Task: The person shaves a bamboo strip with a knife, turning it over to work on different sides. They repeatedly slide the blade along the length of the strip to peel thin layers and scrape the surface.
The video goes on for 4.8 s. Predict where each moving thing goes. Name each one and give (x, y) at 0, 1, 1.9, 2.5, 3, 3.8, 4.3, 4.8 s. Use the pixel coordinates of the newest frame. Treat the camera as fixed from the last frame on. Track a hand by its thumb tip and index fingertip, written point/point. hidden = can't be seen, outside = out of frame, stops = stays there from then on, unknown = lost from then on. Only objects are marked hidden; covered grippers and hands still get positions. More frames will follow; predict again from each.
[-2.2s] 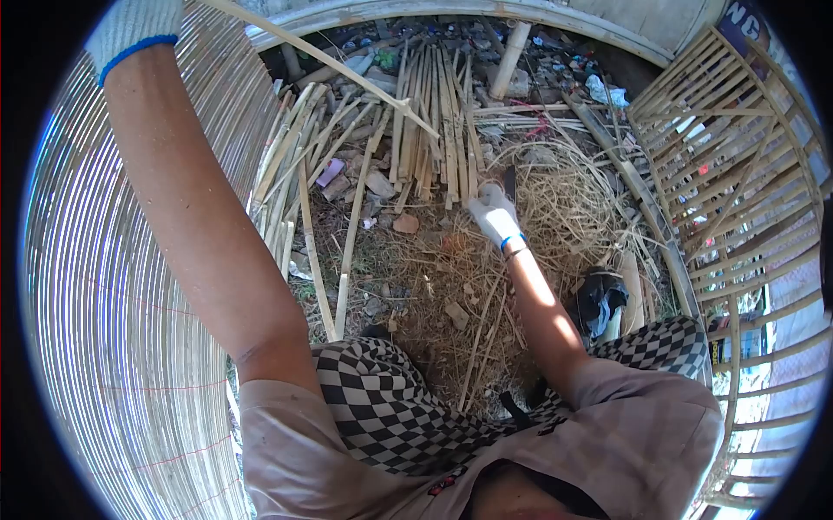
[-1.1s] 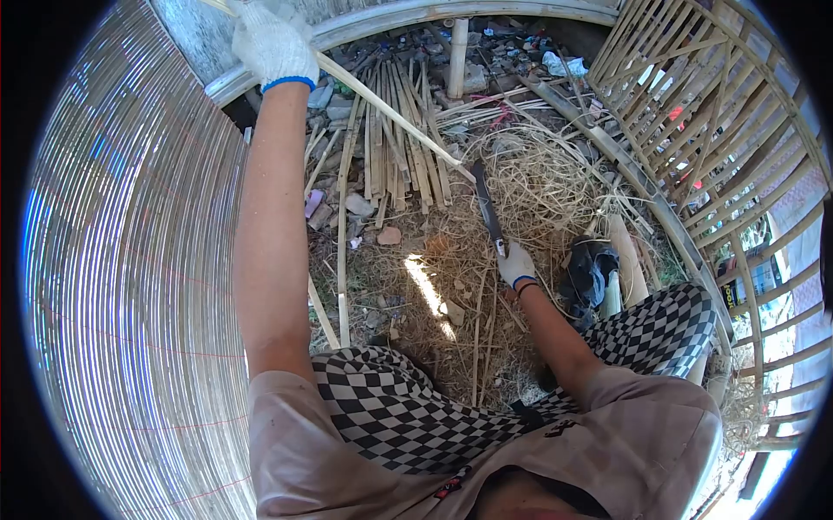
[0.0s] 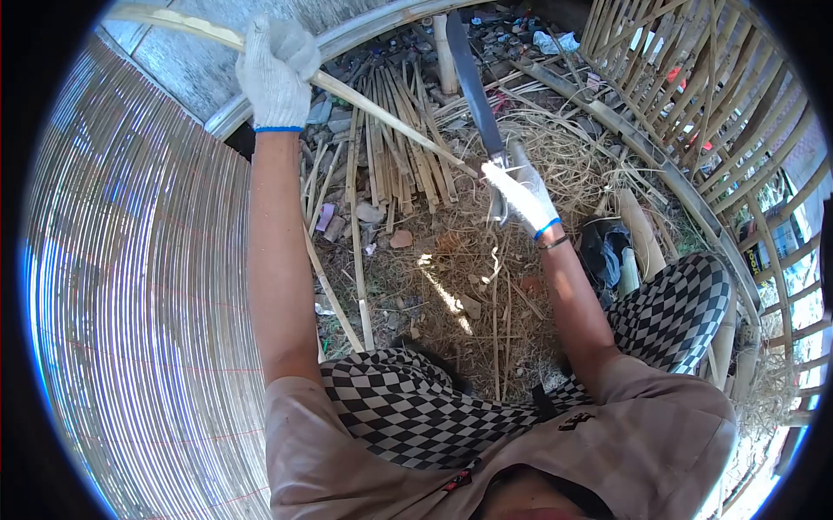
long bamboo strip: (320, 79) (327, 102) (355, 98) (359, 126) (366, 114) (370, 96) (370, 105) (345, 120)
long dark-bladed knife: (482, 110) (400, 126) (427, 127) (402, 132) (419, 133) (416, 125) (437, 138) (440, 155)
left hand: (262, 18)/(270, 55) (252, 42)/(265, 91) (270, 22)/(275, 72) (255, 61)/(268, 114) (280, 40)/(291, 99) (287, 13)/(290, 68) (276, 30)/(292, 87) (252, 60)/(274, 112)
right hand: (486, 173)/(509, 148) (428, 189)/(437, 176) (446, 181)/(448, 172) (423, 185)/(435, 179) (446, 192)/(450, 183) (447, 178)/(450, 171) (453, 188)/(457, 179) (456, 196)/(460, 192)

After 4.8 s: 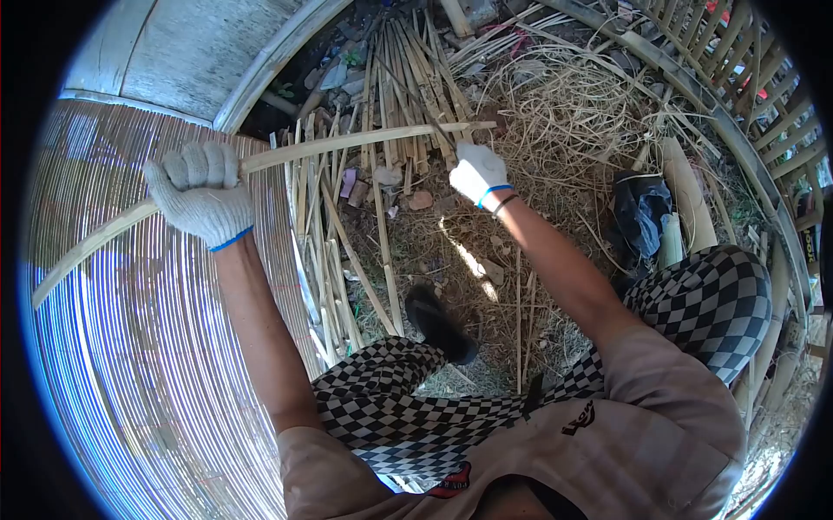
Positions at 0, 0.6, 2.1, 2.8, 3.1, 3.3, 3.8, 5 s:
long bamboo strip: (260, 161) (269, 147) (285, 142) (278, 148) (288, 146) (283, 149) (270, 124) (285, 106)
long dark-bladed knife: (431, 121) (449, 112) (326, 140) (467, 113) (375, 128) (465, 123) (456, 131) (463, 122)
left hand: (145, 164)/(184, 198) (145, 147)/(179, 186) (148, 148)/(183, 185) (157, 153)/(191, 187) (166, 151)/(195, 184) (162, 150)/(194, 186) (125, 119)/(168, 155) (121, 104)/(162, 133)
right hand: (455, 166)/(460, 159) (470, 158)/(475, 153) (408, 167)/(414, 160) (488, 164)/(492, 158) (433, 173)/(436, 162) (489, 160)/(491, 151) (463, 169)/(466, 162) (474, 165)/(477, 160)

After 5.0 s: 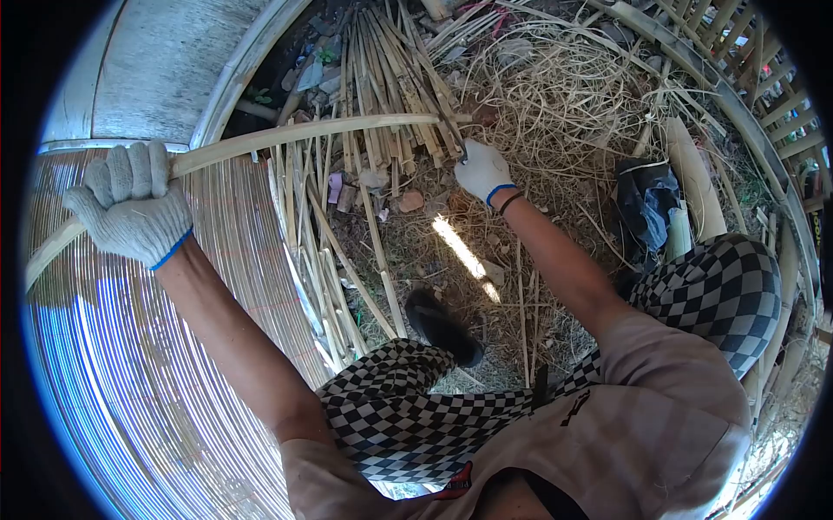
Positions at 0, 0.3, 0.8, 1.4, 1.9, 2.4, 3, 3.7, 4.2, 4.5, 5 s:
long bamboo strip: (234, 147) (244, 137) (248, 130) (212, 149) (227, 210) (229, 207) (235, 209) (234, 198) (240, 181) (244, 166) (245, 163)
long dark-bladed knife: (446, 117) (438, 114) (468, 132) (434, 109) (390, 130) (377, 125) (439, 132) (460, 124) (455, 121) (351, 119) (351, 118)
left hand: (66, 196)/(111, 214) (83, 174)/(122, 196) (78, 171)/(119, 192) (72, 258)/(124, 198) (97, 232)/(156, 268) (106, 220)/(154, 266) (112, 228)/(159, 272) (109, 206)/(152, 262) (118, 199)/(153, 245) (121, 184)/(148, 226) (124, 182)/(149, 224)
right hand: (462, 164)/(466, 157) (452, 155)/(461, 147) (474, 158)/(478, 152) (453, 160)/(458, 155) (427, 176)/(427, 171) (434, 179)/(435, 168) (460, 164)/(461, 157) (473, 157)/(476, 149) (469, 148)/(470, 141) (430, 159)/(431, 150) (427, 164)/(431, 155)

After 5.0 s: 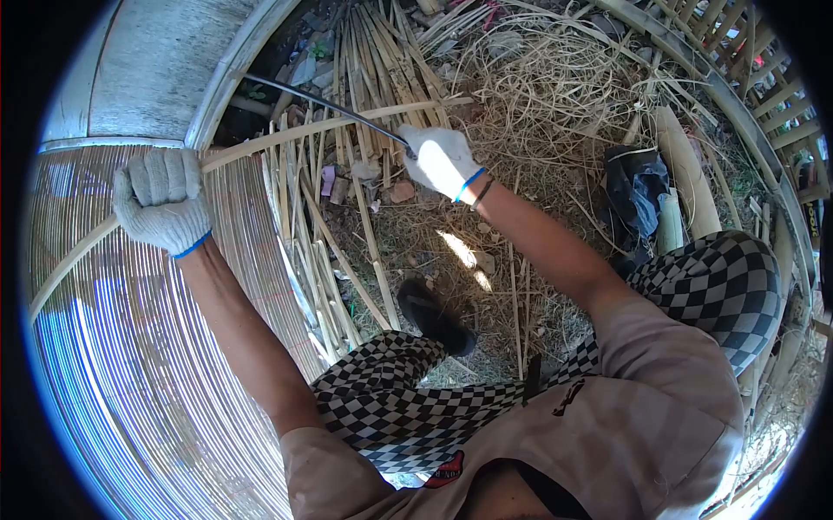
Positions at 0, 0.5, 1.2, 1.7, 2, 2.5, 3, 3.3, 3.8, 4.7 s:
long bamboo strip: (237, 151) (241, 148) (236, 145) (234, 144) (220, 146) (242, 162) (236, 166) (238, 163) (242, 152) (240, 135)
long dark-bladed knife: (341, 109) (350, 107) (477, 143) (445, 111) (485, 121) (438, 105) (442, 110) (370, 114) (431, 107) (483, 124)
left hand: (121, 170)/(144, 211) (119, 168)/(144, 208) (116, 158)/(140, 204) (109, 153)/(138, 209) (98, 156)/(143, 193) (113, 175)/(162, 212) (129, 179)/(161, 212) (134, 179)/(161, 208) (125, 163)/(155, 201) (98, 238)/(151, 178)
right hand: (415, 152)/(419, 144) (417, 153)/(422, 144) (490, 157)/(496, 153) (473, 158)/(478, 151) (489, 167)/(495, 166) (458, 154)/(464, 146) (460, 157)/(464, 150) (432, 162)/(432, 153) (452, 151)/(458, 144) (475, 149)/(474, 158)

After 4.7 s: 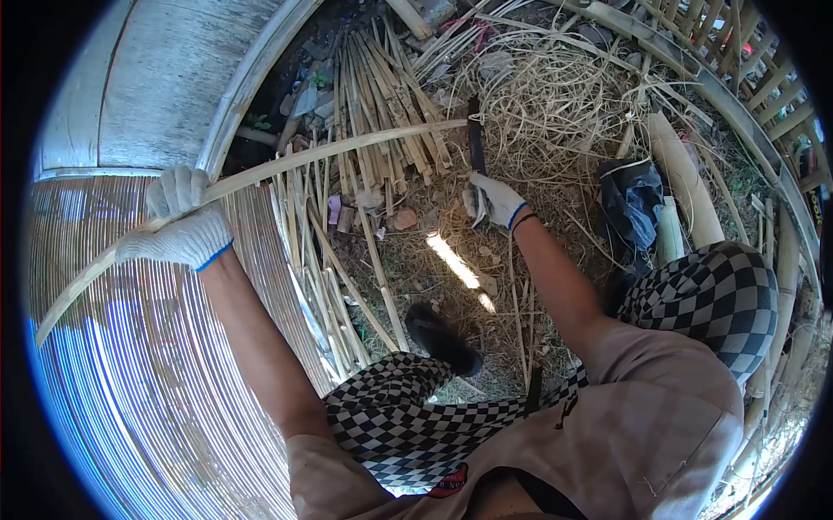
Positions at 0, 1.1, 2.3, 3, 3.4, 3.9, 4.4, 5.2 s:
long dark-bladed knife: (476, 149) (395, 127) (419, 134) (437, 139) (445, 145) (439, 141) (452, 149) (461, 138)
left hand: (118, 272)/(164, 220) (109, 253)/(167, 218) (102, 213)/(158, 216) (110, 222)/(162, 224) (109, 229)/(162, 222) (114, 218)/(163, 225) stops
right hand: (469, 175)/(469, 184) (418, 195)/(429, 190) (433, 182)/(438, 173) (449, 186)/(452, 182) (457, 190)/(458, 186) (450, 186)/(452, 184) (457, 192)/(460, 185) (461, 189)/(462, 197)

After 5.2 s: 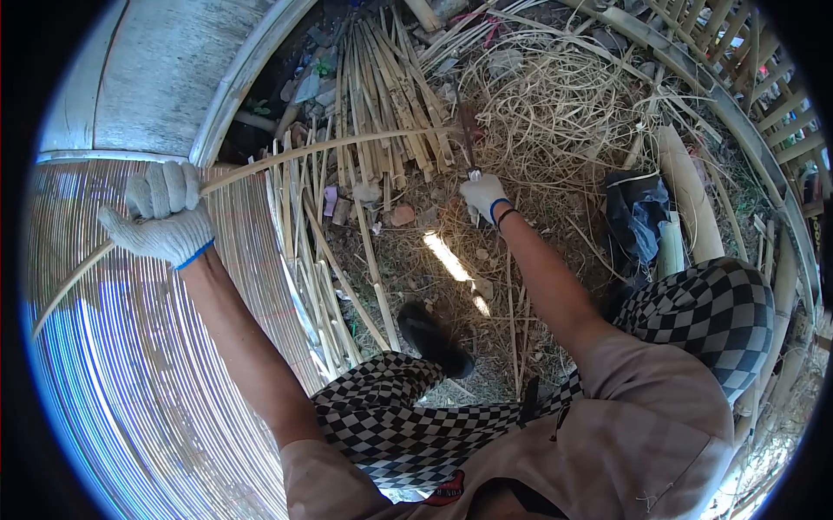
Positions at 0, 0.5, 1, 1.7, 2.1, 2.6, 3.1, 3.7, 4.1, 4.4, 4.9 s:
long bamboo strip: (234, 175) (226, 162) (236, 175) (233, 180) (236, 175) (240, 168) (233, 155) (242, 157) (248, 160) (241, 165) (253, 155)
long dark-bladed knife: (466, 136) (478, 154) (350, 123) (459, 135) (384, 123) (422, 125) (432, 132) (434, 133) (369, 117) (447, 145) (408, 110)
left hand: (101, 214)/(146, 225) (100, 210)/(149, 198) (93, 242)/(144, 228) (99, 244)/(146, 228) (104, 234)/(146, 225) (97, 237)/(143, 220) (102, 202)/(157, 198) (111, 245)/(150, 178) (105, 258)/(149, 204) (102, 251)/(151, 211) (91, 257)/(156, 210)
right hand: (463, 189)/(464, 196) (474, 197)/(477, 204) (418, 185)/(420, 180) (469, 177)/(470, 182) (441, 174)/(441, 169) (455, 177)/(456, 176) (449, 182)/(450, 180) (443, 186)/(447, 189) (431, 185)/(433, 180) (467, 190)/(467, 188) (449, 183)/(451, 182)

